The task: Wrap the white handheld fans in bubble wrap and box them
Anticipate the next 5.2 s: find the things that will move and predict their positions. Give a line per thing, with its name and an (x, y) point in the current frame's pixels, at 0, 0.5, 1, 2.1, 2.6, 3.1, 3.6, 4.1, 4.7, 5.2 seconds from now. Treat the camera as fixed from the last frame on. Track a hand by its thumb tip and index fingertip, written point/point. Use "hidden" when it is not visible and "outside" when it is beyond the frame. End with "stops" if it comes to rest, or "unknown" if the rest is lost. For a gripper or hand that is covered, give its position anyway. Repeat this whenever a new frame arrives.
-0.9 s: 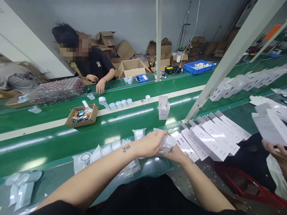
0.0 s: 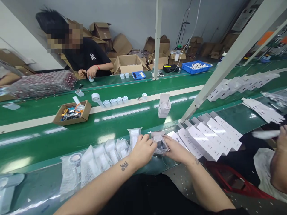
white product box: (159, 145) (159, 143) (134, 106) (152, 104) stops
white product box: (179, 145) (181, 148) (170, 153) (141, 148) (145, 156) (141, 138) (125, 112) stops
white product box: hidden hidden hidden hidden (187, 147) (190, 144) (177, 136) (141, 137) (144, 139) (144, 141)
white product box: hidden hidden hidden hidden hidden hidden hidden hidden (187, 147) (197, 143)
bubble-wrapped handheld fan: (160, 146) (159, 144) (134, 104) hidden hidden hidden hidden hidden hidden hidden
bubble-wrapped handheld fan: (134, 139) (134, 139) (134, 139) (126, 134) (145, 153) (135, 134) (123, 112) hidden hidden hidden
bubble-wrapped handheld fan: (122, 149) (122, 149) (122, 149) (122, 149) (122, 149) (122, 149) (122, 149) (127, 150) (143, 138) (144, 141)
left hand: (156, 150)/(157, 148) (152, 151)/(154, 151) (134, 112)/(135, 113) (116, 129)/(117, 127) (141, 159)/(143, 149) (137, 141)/(138, 143) (127, 132)/(131, 131) (123, 153)/(122, 151) (138, 136)/(136, 132) (145, 151)/(145, 146)
right hand: (163, 156)/(157, 141) (170, 144)/(171, 132) (165, 151)/(164, 143) (144, 153)/(147, 137) (143, 165)/(144, 150) (191, 140)/(188, 128) (177, 137)/(175, 127) (141, 148)/(145, 135) (142, 148)/(149, 135) (175, 137)/(175, 127)

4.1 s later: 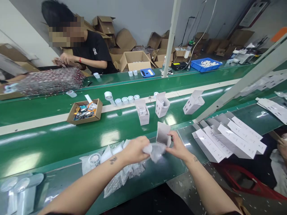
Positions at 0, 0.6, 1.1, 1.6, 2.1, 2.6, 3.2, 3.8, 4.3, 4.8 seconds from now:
white product box: (163, 137) (165, 139) (164, 141) (145, 129) (133, 114) stops
white product box: hidden (212, 148) (220, 144) (191, 141) (154, 141) (149, 144) (153, 146) (152, 140) (109, 121) (126, 119)
white product box: hidden hidden hidden hidden hidden hidden (222, 147) (223, 140) (217, 144) (137, 144)
bubble-wrapped handheld fan: (152, 150) (169, 138) (165, 141) (141, 128) (127, 115) hidden hidden hidden hidden hidden
bubble-wrapped handheld fan: (136, 167) (136, 167) (136, 167) (136, 167) (136, 167) (123, 147) (148, 137) (153, 141) (108, 121) (105, 122)
bubble-wrapped handheld fan: (125, 172) (125, 172) (125, 172) (125, 172) (125, 172) (125, 172) (125, 172) (125, 172) (125, 172) (115, 167)
left hand: (149, 154)/(148, 152) (163, 137)/(160, 132) (167, 152)/(166, 146) (139, 136)/(142, 137) (134, 149)/(138, 150) (128, 143)/(124, 134) (153, 139)/(147, 140) (146, 147)/(147, 151) (107, 127)/(107, 128) (126, 172)/(132, 174)
right hand: (164, 148)/(166, 135) (164, 148)/(169, 135) (193, 137)/(193, 126) (186, 139)/(184, 130) (157, 149)/(159, 140) (149, 154)/(153, 143) (149, 153)/(153, 141) (206, 131)/(206, 123) (215, 133)/(217, 130) (142, 151)/(147, 138)

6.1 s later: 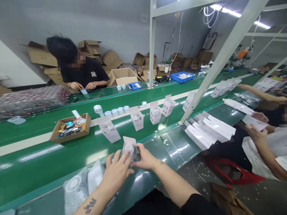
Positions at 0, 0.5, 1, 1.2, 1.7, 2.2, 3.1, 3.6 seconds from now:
white product box: (131, 150) (89, 149) (89, 137) stops
white product box: (197, 137) (194, 133) (172, 141) (127, 153) (106, 160) (112, 160) (116, 163) (113, 166)
bubble-wrapped handheld fan: (129, 150) (81, 152) (85, 139) hidden hidden hidden hidden hidden
bubble-wrapped handheld fan: (96, 176) (96, 176) (96, 176) (87, 191) (68, 173) (87, 171) (118, 161) (120, 161)
left hand: (128, 162)/(132, 154) (87, 154)/(87, 154) unknown
right hand: (134, 165)/(135, 145) (190, 136)/(186, 131) (174, 142)/(172, 133) (140, 158)/(139, 144) (118, 175)/(118, 159) (119, 173)/(120, 155) (112, 178)/(107, 165) (115, 173)/(112, 155)

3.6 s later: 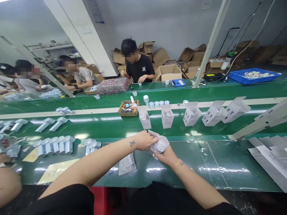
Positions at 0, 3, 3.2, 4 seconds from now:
white product box: (158, 145) (107, 120) stops
white product box: hidden (124, 148) (126, 146) (126, 141)
bubble-wrapped handheld fan: (161, 144) (121, 120) hidden hidden
bubble-wrapped handheld fan: (127, 163) (124, 144) (125, 139) (133, 141)
left hand: (150, 150)/(155, 142) (115, 148)/(118, 143) (120, 141)/(119, 138) (118, 150)/(124, 139)
right hand: (154, 152)/(154, 137) (121, 156)/(124, 143) (121, 155)/(123, 143) (121, 148)/(127, 136)

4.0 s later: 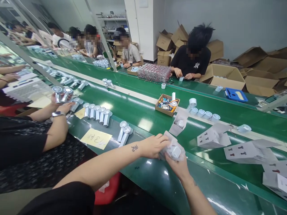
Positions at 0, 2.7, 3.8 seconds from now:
white product box: (172, 149) (163, 150) (165, 147)
white product box: hidden (251, 211) outside
bubble-wrapped handheld fan: (175, 150) (165, 148) (167, 150)
left hand: (161, 155)/(170, 146) (159, 155)/(156, 151) (159, 152)/(157, 151)
right hand: (166, 154)/(173, 142) (243, 208)/(244, 198) (171, 153)/(171, 149)

